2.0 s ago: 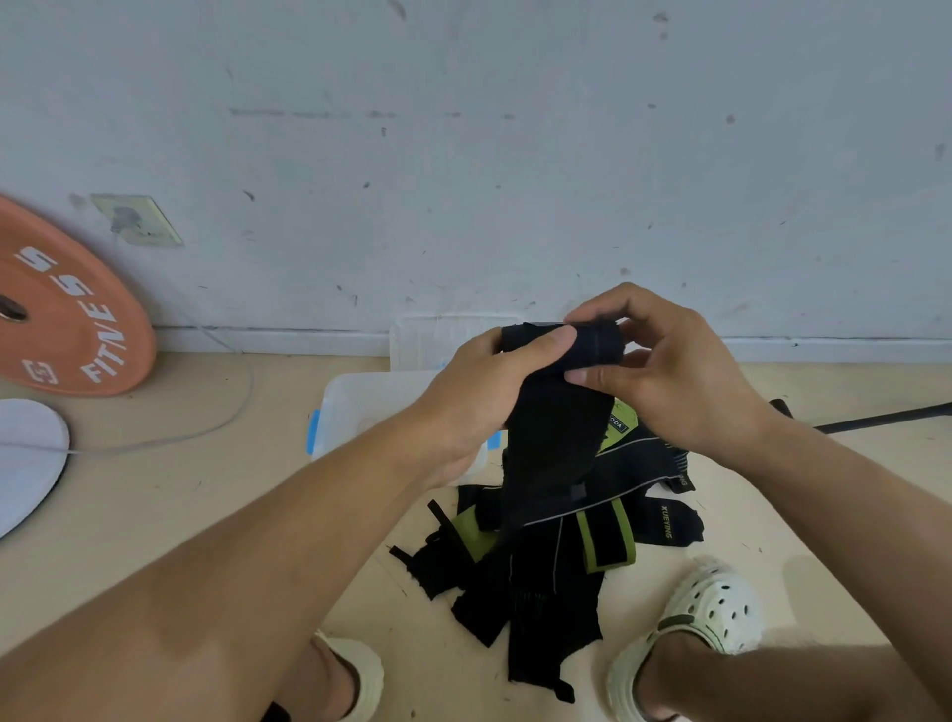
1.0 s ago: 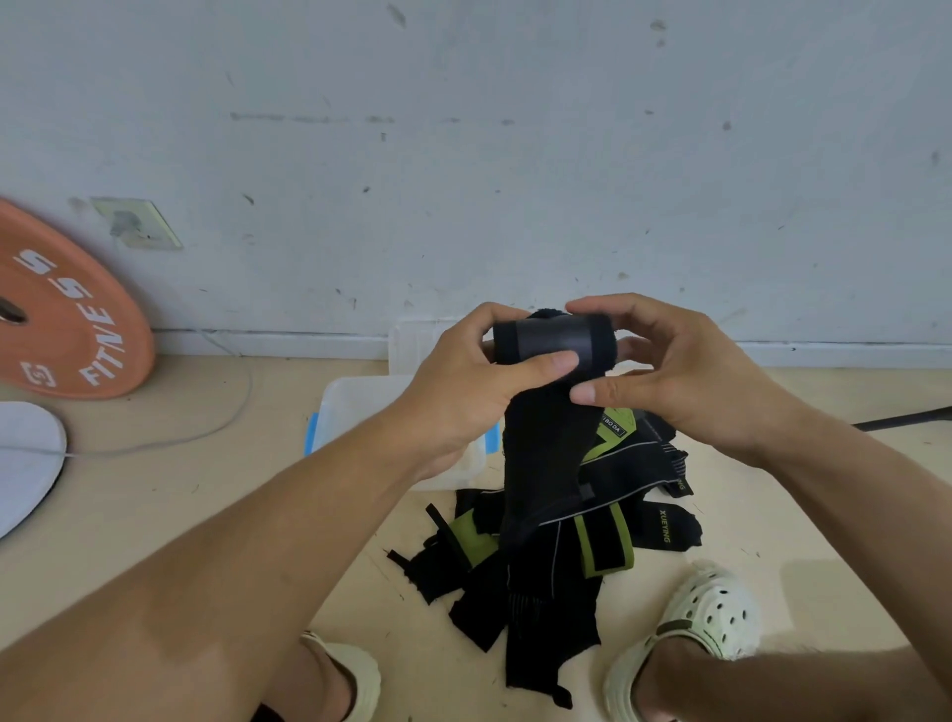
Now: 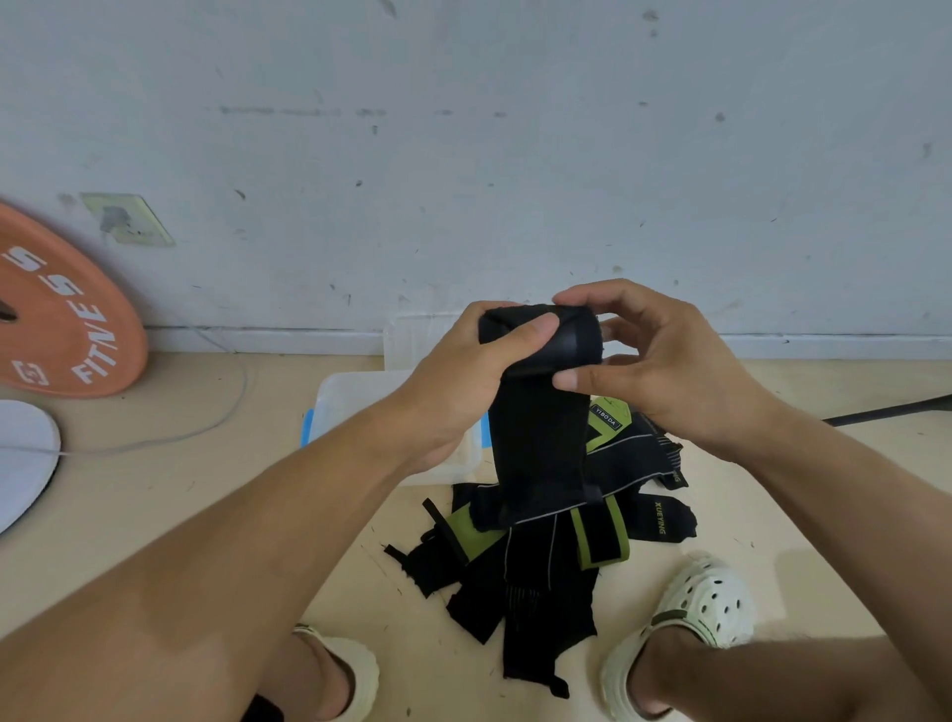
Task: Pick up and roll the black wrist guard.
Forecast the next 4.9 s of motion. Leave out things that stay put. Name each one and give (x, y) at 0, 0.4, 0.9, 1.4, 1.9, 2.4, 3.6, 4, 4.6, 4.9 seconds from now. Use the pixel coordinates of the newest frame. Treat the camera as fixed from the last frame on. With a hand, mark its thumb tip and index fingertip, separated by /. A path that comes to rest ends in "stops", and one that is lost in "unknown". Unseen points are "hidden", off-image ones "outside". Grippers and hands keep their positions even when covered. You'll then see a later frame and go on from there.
black wrist guard with white logo: (541, 380) (540, 386) (542, 383) (539, 405) (546, 401) (554, 401) (534, 375) (517, 402) (521, 391) (535, 402)
left hand: (546, 321)/(537, 320) (564, 343)/(539, 303) (568, 339)/(540, 320) (563, 372)/(534, 298) (550, 364)/(518, 294) (555, 379)/(547, 317) (545, 332)/(514, 293) (528, 354)/(524, 321) (527, 339)/(520, 323) (546, 381)/(527, 317)
right hand: (559, 384)/(557, 309) (572, 371)/(559, 313) (570, 384)/(568, 324) (562, 314)/(577, 279) (552, 350)/(551, 298) (580, 322)/(554, 296) (538, 349)/(579, 285) (519, 379)/(548, 323) (533, 369)/(540, 301) (553, 330)/(532, 325)

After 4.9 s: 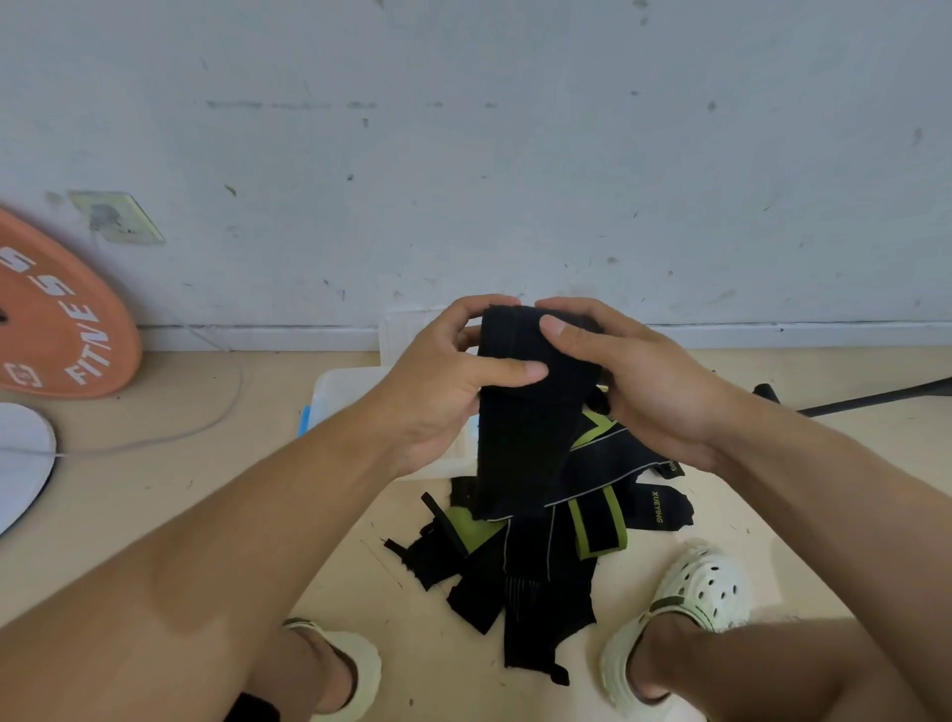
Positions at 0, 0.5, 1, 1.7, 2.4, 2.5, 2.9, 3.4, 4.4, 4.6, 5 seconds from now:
black wrist guard with white logo: (530, 393) (537, 383) (529, 449) (519, 449) (517, 458) (515, 444) (534, 388) (561, 364) (545, 378) (541, 379) (541, 361)
left hand: (540, 372)/(521, 308) (538, 362)/(544, 351) (564, 403)/(521, 451) (560, 412)/(501, 430) (563, 409)/(527, 412) (562, 395)/(524, 392) (549, 362)/(524, 331) (571, 356)/(541, 335) (545, 346)/(536, 325) (543, 364)/(527, 318) (540, 385)/(528, 313)
right hand: (547, 321)/(526, 316) (567, 435)/(563, 329) (557, 493)/(506, 384) (558, 455)/(559, 402) (574, 443)/(521, 362) (565, 440)/(508, 332) (564, 390)/(553, 325) (577, 396)/(562, 303) (572, 360)/(557, 299) (570, 347)/(549, 302) (560, 365)/(548, 306)

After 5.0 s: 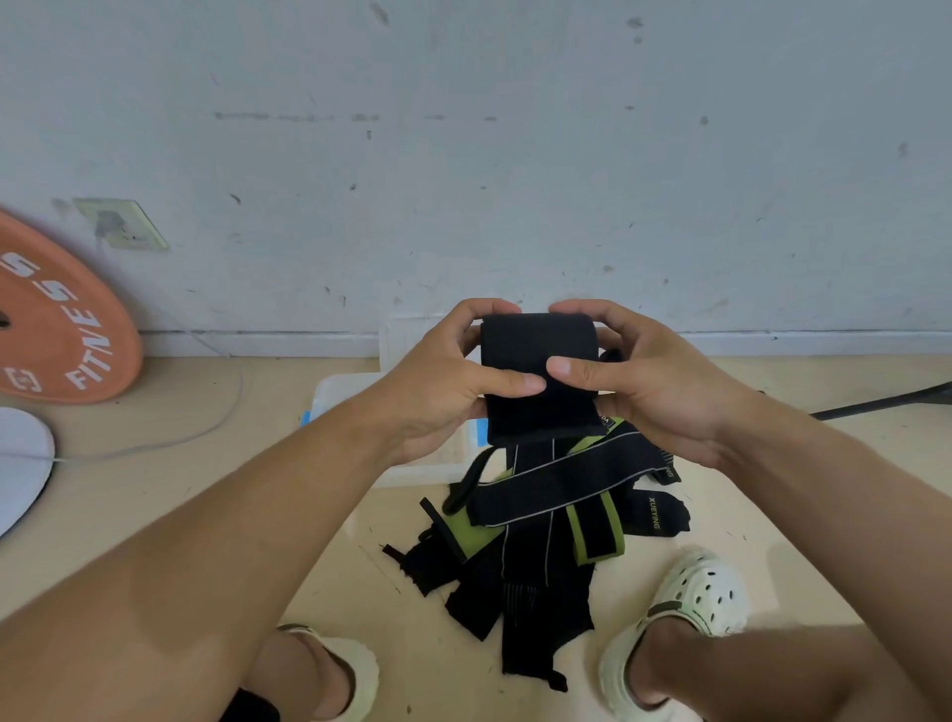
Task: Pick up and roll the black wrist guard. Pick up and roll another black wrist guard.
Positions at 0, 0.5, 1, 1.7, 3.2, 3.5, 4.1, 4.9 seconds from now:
black wrist guard with white logo: (540, 365) (544, 354) (543, 354) (522, 377) (510, 398) (505, 417) (409, 491) (360, 515)
left hand: (539, 388)/(527, 319) (533, 362)/(526, 322) (522, 319)/(537, 340) (496, 336)/(504, 362) (535, 451)/(508, 346) (525, 458)/(497, 363) (370, 470)/(363, 409) (336, 436)/(340, 416)
right hand: (559, 368)/(546, 312) (564, 354)/(557, 304) (557, 355)/(556, 314) (509, 392)/(511, 355) (509, 383)/(500, 382) (487, 408)/(489, 397) (389, 488)/(423, 476) (344, 522)/(370, 515)

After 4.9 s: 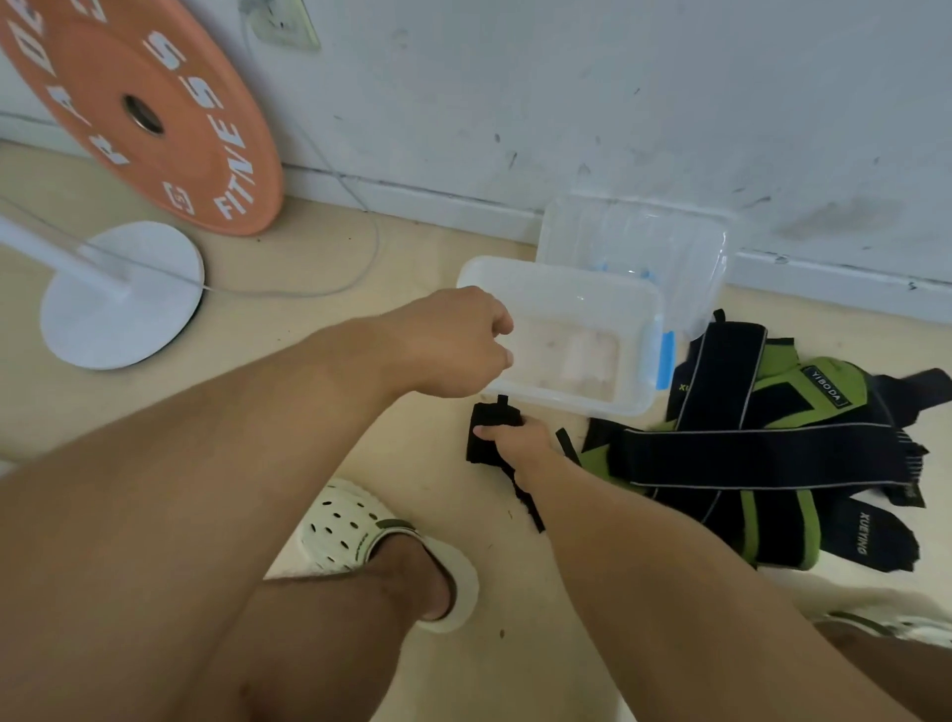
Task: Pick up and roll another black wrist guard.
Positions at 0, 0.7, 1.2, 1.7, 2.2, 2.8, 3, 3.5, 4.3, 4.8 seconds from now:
black wrist guard with white logo: (491, 432) (484, 448) (506, 466) stops
black wrist guard with grey edging: (759, 457) (759, 457) (759, 457) (790, 461) (820, 487) (931, 469) outside outside outside outside
left hand: (504, 344)/(505, 316) (524, 352)/(537, 324) (570, 367)/(587, 340) (687, 417)/(715, 361) (737, 427)/(752, 373) (835, 386)/(751, 360) outside/(940, 435) (904, 349)/outside outside outside
right hand: (469, 430)/(494, 428) (500, 446)/(548, 434) (542, 444)/(559, 428) (690, 501)/(699, 435) (707, 504)/(703, 471) (863, 404)/(883, 405) outside/(936, 430) outside outside outside

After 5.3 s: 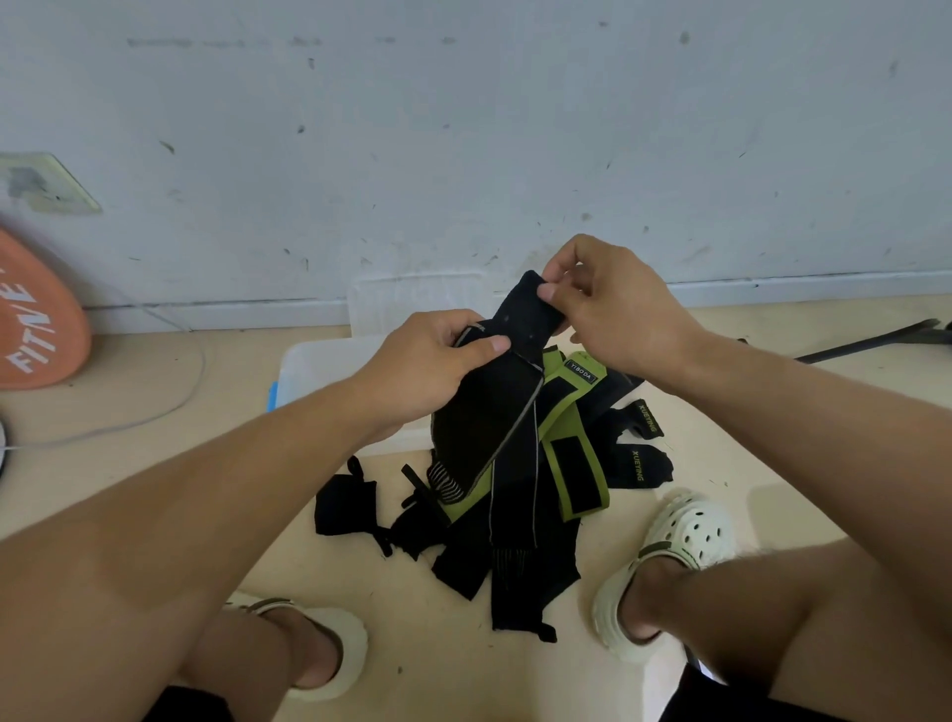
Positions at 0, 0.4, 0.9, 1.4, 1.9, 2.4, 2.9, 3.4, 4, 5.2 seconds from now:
black wrist guard with grey edging: (488, 390) (477, 403) (473, 410) (469, 425) (469, 381) (490, 376) (455, 449) (437, 321) (432, 363) (477, 367)
black wrist guard with grey edging: (515, 491) (515, 491) (515, 491) (512, 448) (503, 340) hidden hidden hidden (593, 335) (575, 317)
left hand: (503, 337)/(511, 348) (493, 334)/(505, 350) (486, 348)/(497, 344) (526, 380)/(494, 385) (467, 341)/(471, 307) (507, 277)/(508, 286) (496, 342)/(510, 308) (445, 340)/(452, 301) (425, 299)/(442, 276) (477, 275)/(489, 295)
right hand: (544, 286)/(548, 289) (505, 302)/(506, 309) (524, 408)/(526, 407) (505, 490)/(536, 481) (532, 375)/(538, 378) (490, 356)/(500, 361) (551, 367)/(498, 312) (549, 372)/(565, 371) (610, 380)/(590, 383) (540, 291)/(544, 293)

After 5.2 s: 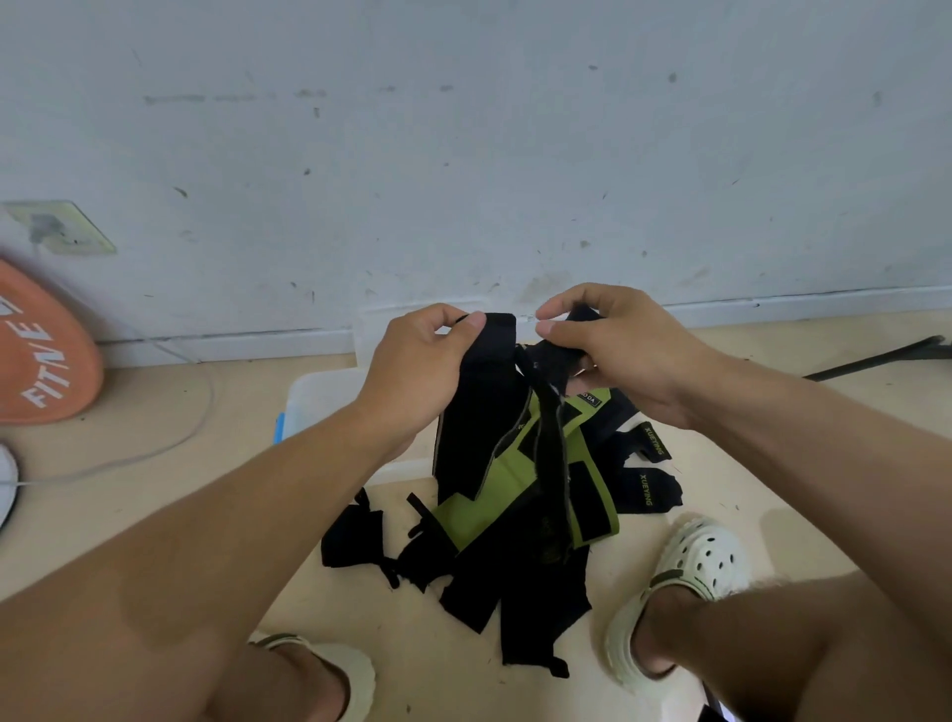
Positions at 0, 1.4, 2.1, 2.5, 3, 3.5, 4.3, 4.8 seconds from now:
black wrist guard with grey edging: (479, 402) (512, 374) (530, 327) (506, 370) (502, 376) (497, 367) (485, 367) (483, 381)
black wrist guard with grey edging: (550, 432) (556, 479) (544, 447) (536, 444) (547, 448) (551, 462) (569, 458) (574, 471)
left hand: (477, 313)/(489, 332) (506, 341)/(489, 311) (560, 369)/(532, 356) (497, 332)/(489, 342) (489, 331)/(484, 335) (504, 336)/(504, 320) (469, 312)/(437, 282) (463, 317)/(420, 266)
right hand: (539, 328)/(543, 328) (519, 318)/(532, 331) (527, 289)/(531, 300) (513, 294)/(515, 301) (509, 297)/(508, 304) (525, 290)/(519, 316) (508, 366)/(530, 380) (512, 351)/(542, 374)

